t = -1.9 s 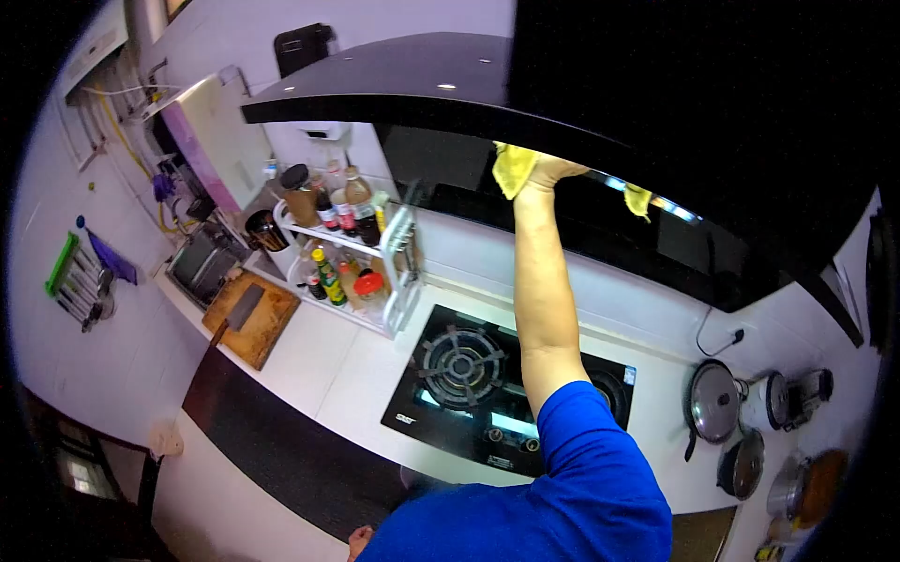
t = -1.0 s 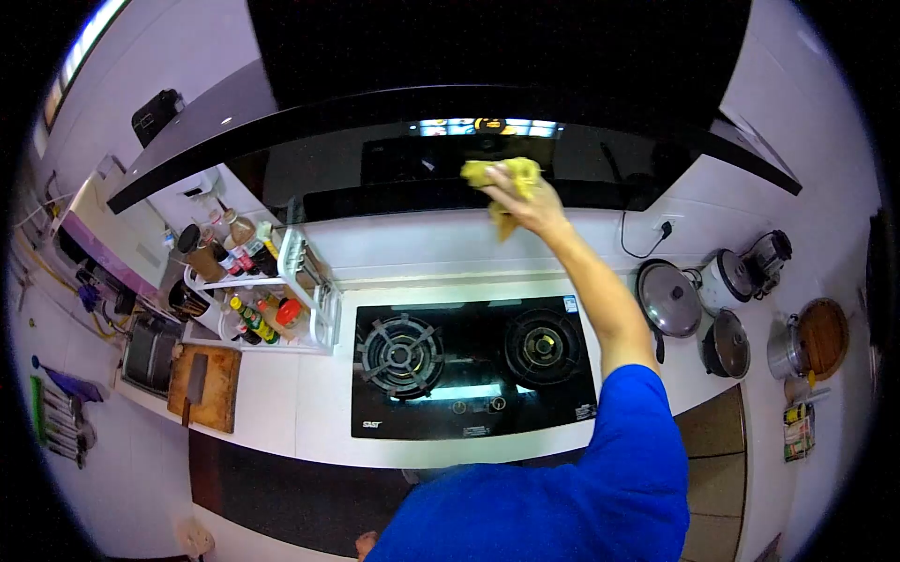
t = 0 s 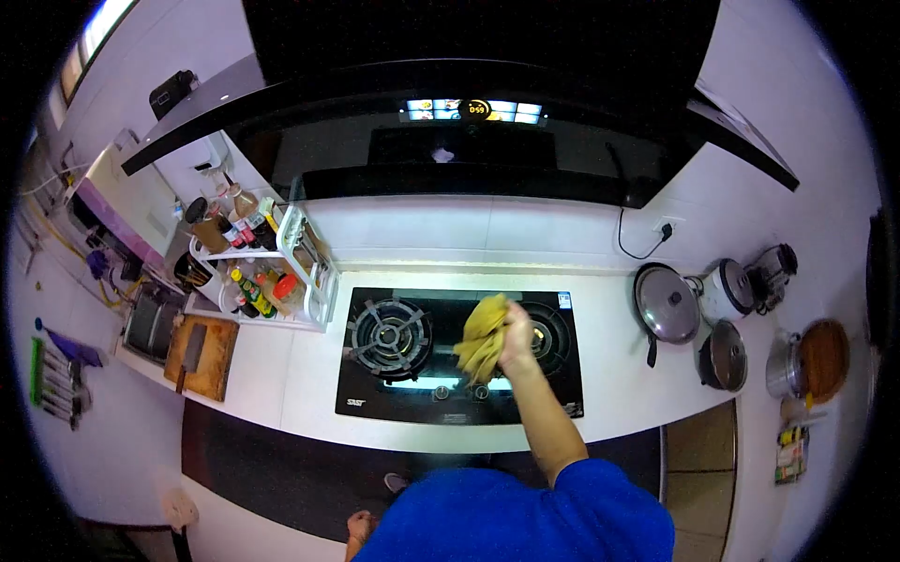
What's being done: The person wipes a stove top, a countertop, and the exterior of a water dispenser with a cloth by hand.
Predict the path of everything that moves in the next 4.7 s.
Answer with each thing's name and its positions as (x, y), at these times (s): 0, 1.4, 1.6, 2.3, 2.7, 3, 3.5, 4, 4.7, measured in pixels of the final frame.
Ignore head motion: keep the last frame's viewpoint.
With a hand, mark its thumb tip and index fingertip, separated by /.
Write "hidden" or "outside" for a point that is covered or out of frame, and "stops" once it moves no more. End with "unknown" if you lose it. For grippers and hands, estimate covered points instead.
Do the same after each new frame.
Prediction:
yellow cleaning cloth: (482, 337) (155, 420) (152, 422) (120, 399) (111, 354) (108, 337) (122, 329) (124, 326) (136, 316)
left hand: (369, 511)/(370, 510) (168, 435)/(173, 428) (160, 441)/(162, 435) (117, 406)/(124, 401) (105, 362)/(110, 357) (111, 339)/(114, 344) (111, 322)/(115, 325) (122, 319)/(126, 320) (134, 315)/(137, 313)
right hand: (503, 309)/(495, 299) (144, 412)/(142, 404) (145, 408)/(142, 399) (119, 393)/(115, 381) (113, 350)/(113, 339) (103, 335)/(106, 323) (133, 330)/(135, 322) (123, 333)/(128, 336) (145, 310)/(148, 297)

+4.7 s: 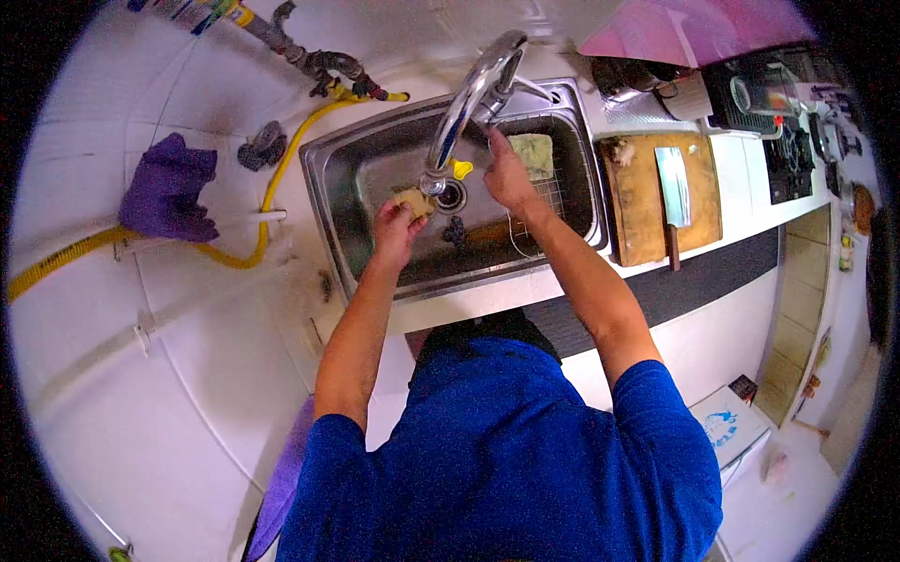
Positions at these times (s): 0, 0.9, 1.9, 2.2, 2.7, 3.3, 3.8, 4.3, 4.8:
yellow cleaning cloth: (412, 204) (452, 177) (439, 211) (447, 198) (441, 204) (436, 205) (451, 186) (446, 196) (442, 205)
chrome gooseneck faucet: (481, 87) (485, 62) stops
left hand: (409, 203)/(410, 196) (423, 186)/(434, 187) (424, 182)/(444, 185) (423, 175)/(450, 176) (438, 177)/(457, 177) (423, 179)/(446, 181) (417, 172)/(444, 172) (418, 182)/(438, 181) (441, 179)/(458, 179)
right hand: (494, 165)/(491, 129) (427, 200)/(431, 192) (428, 208)/(436, 201) (453, 163)/(456, 163) (447, 173)/(452, 184) (422, 211)/(426, 212) (422, 214)/(422, 207) (444, 164)/(448, 166) (456, 176)/(460, 180)

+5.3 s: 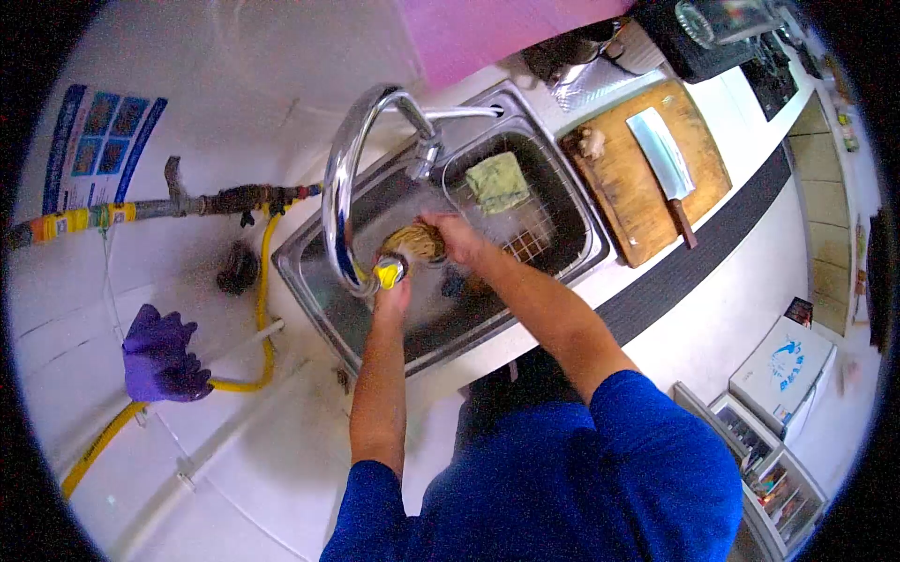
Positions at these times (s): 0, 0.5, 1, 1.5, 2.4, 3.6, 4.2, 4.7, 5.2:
yellow cleaning cloth: (415, 243) (422, 277) (419, 267) (415, 258) (411, 334) hidden (350, 319) (332, 350) (327, 368)
left hand: (398, 255)/(396, 241) (397, 249)/(402, 240) (395, 229)/(394, 228) (385, 240)/(404, 238) (386, 308)/(395, 302) (382, 354)/(368, 333) (355, 325)/(347, 317) (362, 364)/(345, 371) (355, 384)/(344, 377)
right hand: (416, 214)/(408, 223) (403, 255)/(394, 275) (404, 277)/(410, 266) (408, 259)/(400, 253) (399, 337)/(397, 346) (389, 372)/(405, 361) (360, 337)/(356, 320) (335, 343)/(326, 328) (325, 363)/(317, 350)

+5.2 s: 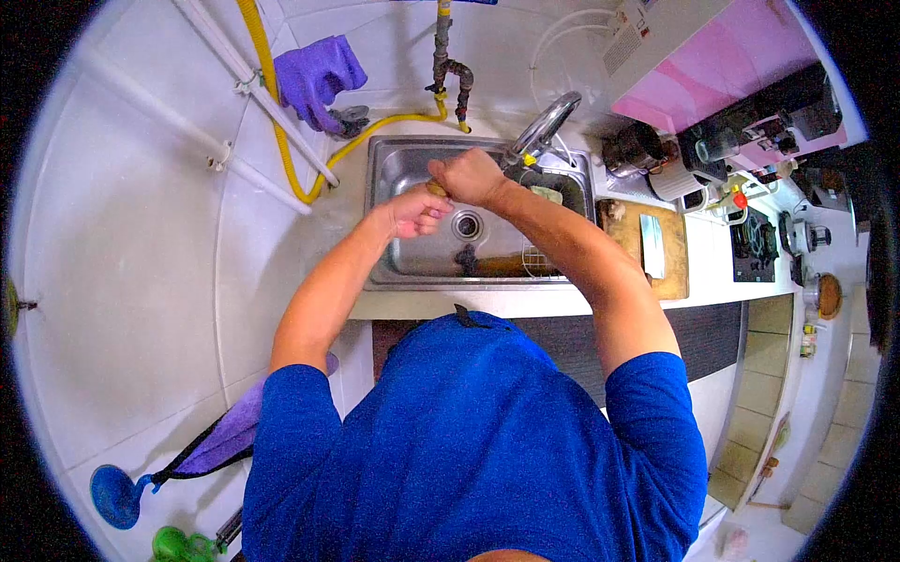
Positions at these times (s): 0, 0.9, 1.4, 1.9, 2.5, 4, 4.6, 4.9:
yellow cleaning cloth: (437, 187) (462, 234) (519, 283) (558, 308) (575, 309) (572, 326) (582, 288) (579, 286)
left hand: (449, 209)/(441, 202) (447, 224)/(445, 220) (511, 285)/(508, 263) (544, 317)/(540, 291) (565, 321)/(565, 294) (551, 345)/(548, 341) (521, 276)/(511, 268) (535, 242)/(520, 235)
right hand: (440, 183)/(441, 173) (470, 239)/(474, 216) (534, 298)/(533, 295) (584, 282)/(573, 283) (586, 327)/(576, 286) (596, 337)/(597, 332) (571, 298)/(589, 276) (561, 301)/(581, 282)

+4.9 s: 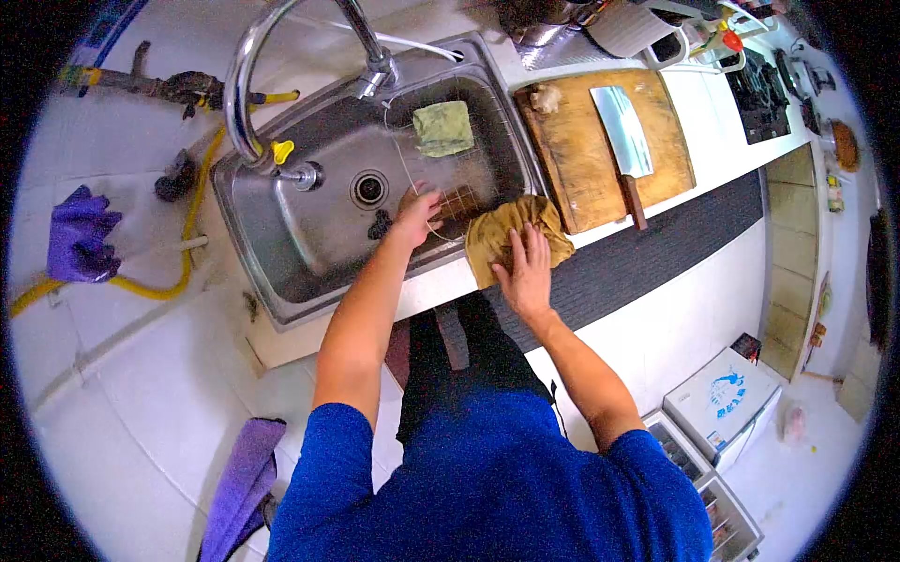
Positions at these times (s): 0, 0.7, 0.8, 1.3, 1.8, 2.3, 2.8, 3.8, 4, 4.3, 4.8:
yellow cleaning cloth: (516, 236) (488, 249) (445, 266) (507, 231) (539, 187) (496, 82) (478, 53) (455, 89) (447, 16) (365, 55) (398, 37)
wire sink rack: (443, 162) (331, 223) (318, 235) (318, 237) (327, 216) (318, 217) (332, 224) (323, 216) (316, 208) (305, 205) (297, 213)
left hand: (440, 191)/(424, 181) (308, 272)/(309, 241) (292, 283)/(293, 249) (296, 295)/(295, 259) (308, 286)/(306, 252) (312, 287)/(310, 258) (327, 293)/(320, 261) (327, 282)/(325, 258) (321, 271)/(323, 254) (312, 266)/(314, 248) (314, 270)/(316, 250)
right hand: (497, 266)/(517, 231) (432, 272)/(445, 249) (401, 291)/(407, 266) (464, 260)/(470, 241) (504, 174)/(495, 146) (464, 72)/(457, 45) (473, 66)/(476, 41) (480, 61)/(464, 58) (453, 12)/(443, 6) (417, 36)/(409, 33) (425, 42)/(416, 36)

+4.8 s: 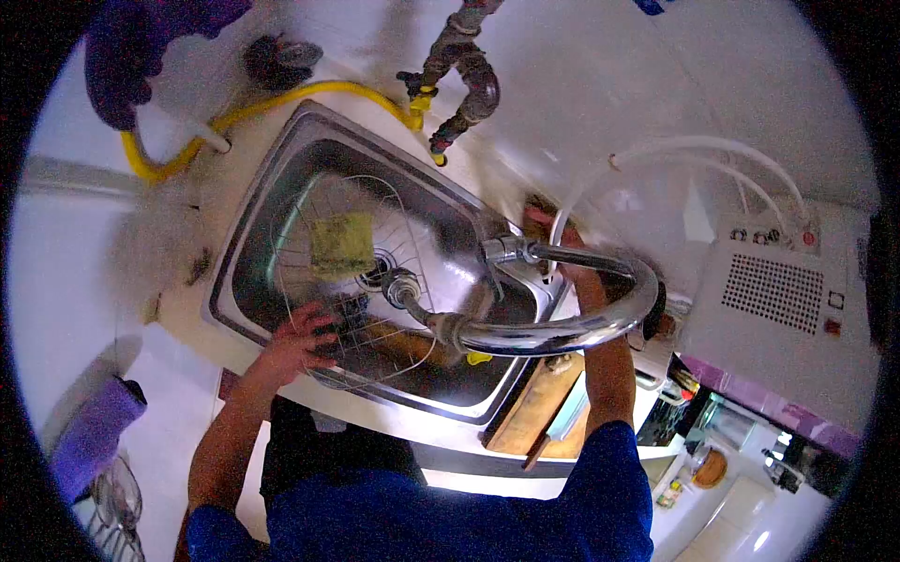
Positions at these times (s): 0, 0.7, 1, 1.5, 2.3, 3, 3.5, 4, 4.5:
yellow cleaning cloth: (539, 218) (561, 275) (569, 298) (510, 404) (537, 491) (573, 494) (589, 446) (600, 449) (587, 447)
wire sink rack: (352, 278) (382, 293) (390, 314) (408, 337) (456, 324) (447, 318) (491, 343) stops
wooden cutting board: (546, 407) (546, 407) (546, 407) (546, 407) (546, 407) (546, 407) (558, 403) (532, 380) (544, 392)
left hand: (315, 336)/(319, 304) (335, 337)/(336, 303) (336, 358)/(348, 316) (347, 376)/(362, 340) (432, 341)/(426, 312) (414, 330)/(416, 300) (530, 402)/(514, 392) (501, 395)/(494, 377) (494, 381)/(479, 367)
right hand: (548, 246)/(547, 233) (566, 272)/(576, 261) (547, 312)/(553, 298) (492, 423)/(500, 409) (561, 493)/(555, 485) (601, 494)/(593, 485) (598, 432)/(597, 425) (619, 441)/(613, 440) (594, 436)/(595, 428)

